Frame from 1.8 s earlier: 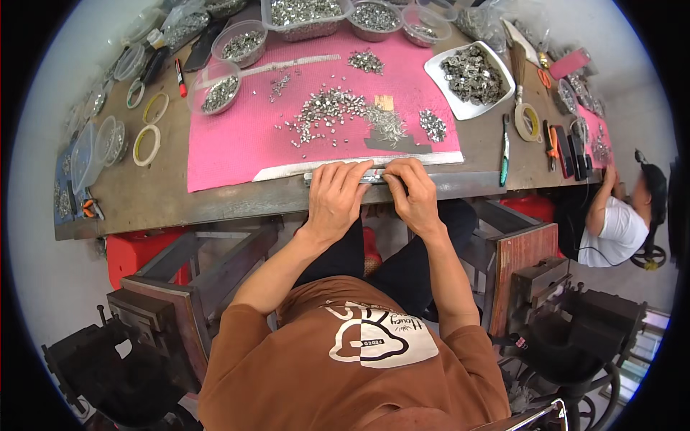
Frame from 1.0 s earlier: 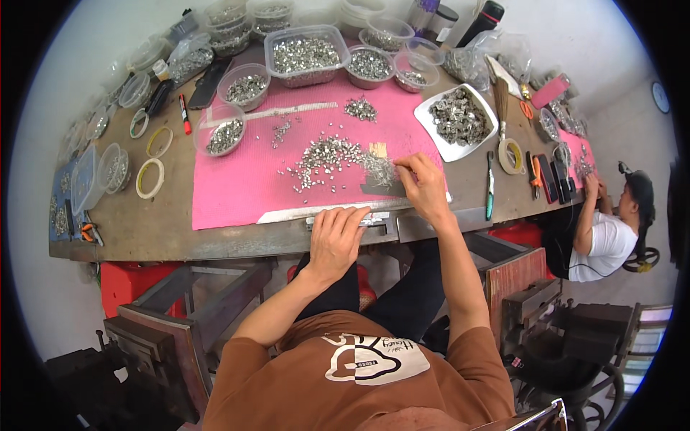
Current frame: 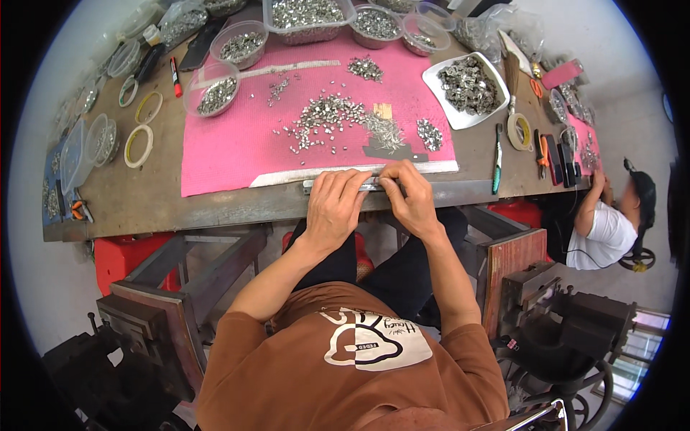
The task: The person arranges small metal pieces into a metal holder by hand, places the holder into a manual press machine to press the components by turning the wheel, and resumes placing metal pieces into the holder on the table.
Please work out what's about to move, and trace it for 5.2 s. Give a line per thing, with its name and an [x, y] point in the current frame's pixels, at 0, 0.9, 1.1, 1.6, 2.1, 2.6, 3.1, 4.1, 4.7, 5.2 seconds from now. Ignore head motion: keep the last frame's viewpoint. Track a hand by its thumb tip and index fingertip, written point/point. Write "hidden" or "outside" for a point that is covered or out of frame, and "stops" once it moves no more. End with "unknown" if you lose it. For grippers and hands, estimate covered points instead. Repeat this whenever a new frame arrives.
handful of small silver metal pieces: hidden hidden hidden hidden hidden hidden [248, 51] [284, 85] [277, 84] [277, 76]
left hand: [362, 193]/[367, 171] [364, 195]/[369, 172] [357, 188]/[362, 167] [283, 98]/[292, 85] [291, 113]/[283, 77] [282, 91]/[258, 70] [278, 94]/[261, 70] [289, 104]/[265, 70] [305, 155]/[296, 126] [301, 103]/[303, 81]
right hand: [383, 180]/[387, 177] [382, 187]/[382, 183] [381, 190]/[381, 181] [319, 91]/[316, 82] [291, 67]/[282, 60] [236, 62]/[240, 60] [235, 51]/[251, 53] [273, 77]/[279, 72] [271, 72]/[278, 69] [321, 87]/[319, 79]

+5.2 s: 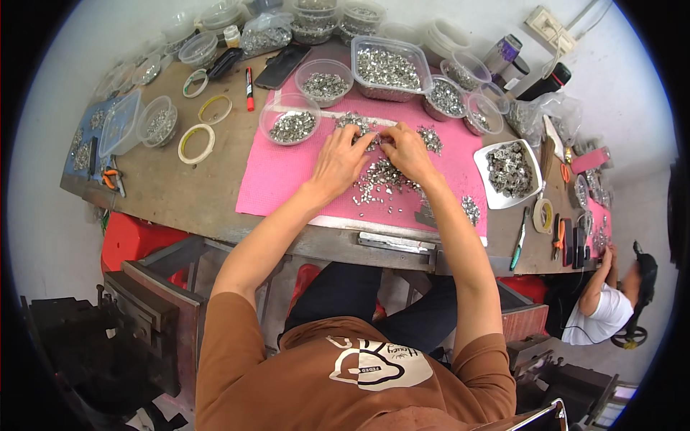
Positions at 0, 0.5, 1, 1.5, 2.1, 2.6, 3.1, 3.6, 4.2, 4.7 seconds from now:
handful of small silver metal pieces: [353, 125] [364, 134] [357, 132] stops
left hand: [365, 155]/[372, 135] [363, 128]/[363, 123] [393, 208]/[393, 204] [384, 204]/[386, 197] [379, 209]/[379, 205] [386, 241]/[387, 236] [387, 242]/[389, 237] [386, 204]/[391, 199] [385, 204]/[381, 200] [377, 211]/[375, 207]
right hand: [384, 144]/[383, 135] [378, 135]/[379, 131] [412, 211]/[414, 207] [413, 210]/[413, 205] [416, 213]/[415, 209] [409, 238]/[411, 234] [399, 242]/[403, 238] [409, 223]/[412, 218] [397, 211]/[408, 211] [397, 207]/[408, 207]

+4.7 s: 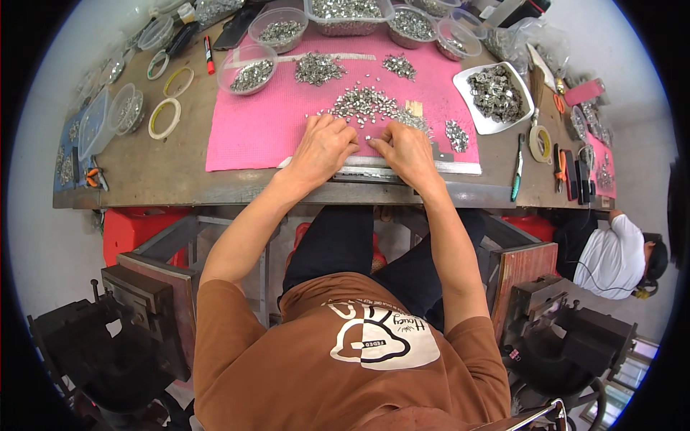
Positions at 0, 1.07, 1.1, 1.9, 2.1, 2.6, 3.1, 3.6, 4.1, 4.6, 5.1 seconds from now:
long metal holder: [371, 175] [377, 177] [377, 176] [375, 178] [378, 179] [385, 176] [374, 177] stops
left hand: [354, 147]/[351, 143] [376, 177]/[377, 171] [376, 177]/[377, 172] [378, 178]/[376, 171] [381, 182]/[380, 176] [379, 179]/[379, 173] [343, 84]/[346, 78] [344, 73]/[343, 69] [343, 72]/[340, 67] [334, 70]/[339, 66] [311, 101]/[315, 96]
right hand: [375, 141]/[388, 140] [391, 179]/[394, 173] [391, 180]/[393, 173] [372, 142]/[378, 138] [374, 144]/[380, 140] [385, 143]/[386, 138] [369, 149]/[373, 144] [389, 148]/[392, 146] [393, 173]/[397, 170] [394, 153]/[395, 148] [351, 77]/[349, 75]

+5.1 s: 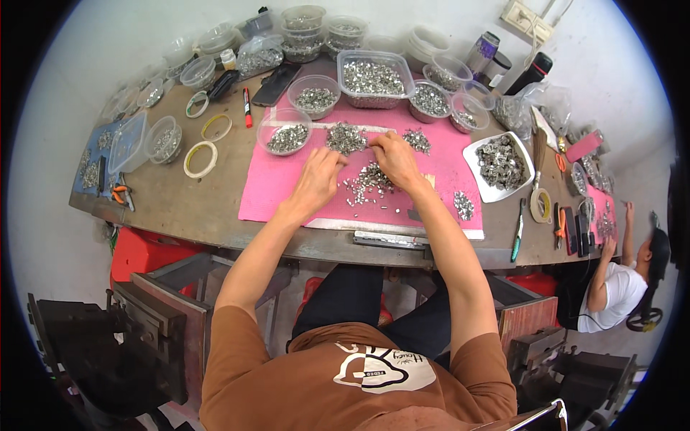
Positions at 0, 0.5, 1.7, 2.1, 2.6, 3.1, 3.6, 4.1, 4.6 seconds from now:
long metal holder: [391, 241] [391, 241] [392, 238] [392, 238] [391, 238] [390, 237] [393, 240] [391, 241] [530, 334]
left hand: [338, 166]/[342, 162] [326, 187]/[321, 181] [401, 239]/[401, 233] [402, 241]/[401, 235] [402, 241]/[402, 236] [403, 242]/[402, 236] [398, 249]/[402, 225] [366, 242]/[366, 225] [526, 309]/[539, 297]
right hand: [373, 146]/[371, 143] [370, 142]/[372, 142] [413, 241]/[417, 237] [413, 241]/[416, 237] [413, 240]/[416, 236] [415, 240]/[417, 237] [419, 248]/[422, 232] [421, 267]/[431, 242] [514, 365]/[528, 362]

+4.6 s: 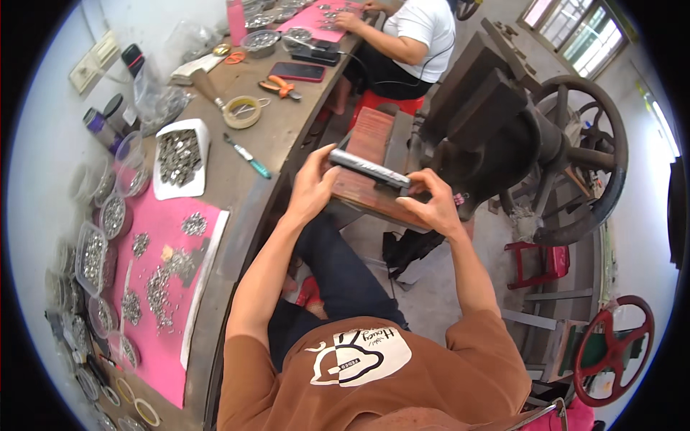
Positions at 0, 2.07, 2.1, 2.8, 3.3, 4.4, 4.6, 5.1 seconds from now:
long metal holder: [370, 171] [421, 156] [420, 156] [418, 156] [403, 160] [191, 307] [195, 312] [194, 317]
black press handwheel: [568, 159] [566, 164] [565, 164] [564, 162] [549, 149] stops
left hand: [337, 170]/[332, 147] [425, 190]/[413, 143] [426, 190]/[413, 143] [411, 143]/[419, 126] [395, 167]/[394, 153] [212, 305]/[199, 297] [214, 307]/[201, 302] [206, 356]/[203, 347]
right hand: [399, 201]/[407, 180] [610, 160]/[612, 169] [613, 151]/[614, 161] [616, 136]/[628, 125] [490, 183]/[495, 163] [227, 281]/[205, 264] stops

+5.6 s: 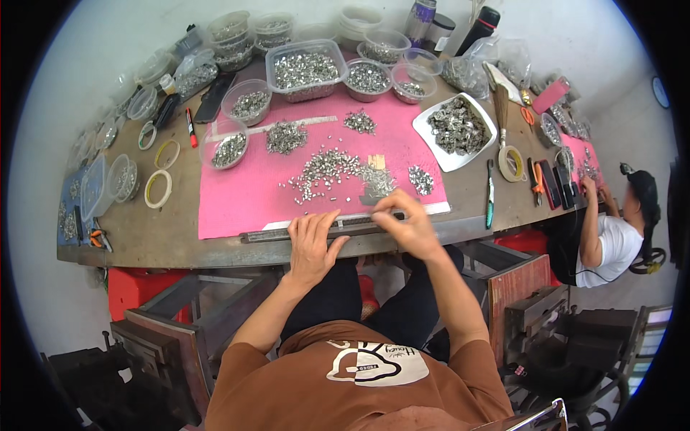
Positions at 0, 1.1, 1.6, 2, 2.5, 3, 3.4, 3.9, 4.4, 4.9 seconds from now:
long metal holder: [347, 225] [344, 225] [346, 225] [352, 223] [343, 228] [343, 228] [343, 228] [346, 228] [345, 224] [324, 229]
left hand: [345, 238]/[336, 209] [345, 238]/[338, 214] [345, 238]/[339, 215] [342, 236]/[338, 216] [400, 198]/[402, 194] [402, 198]/[404, 195] [382, 197]/[382, 192] [368, 220]/[367, 215] [335, 205]/[340, 199] [296, 208]/[295, 203]
right hand: [374, 218]/[377, 210] [376, 165]/[376, 161] [394, 166]/[399, 165] [420, 201]/[423, 197] [415, 202]/[417, 198] [416, 201]/[420, 199] [414, 203]/[417, 200] [383, 220]/[383, 215] [375, 217]/[381, 209] [354, 206]/[352, 201]

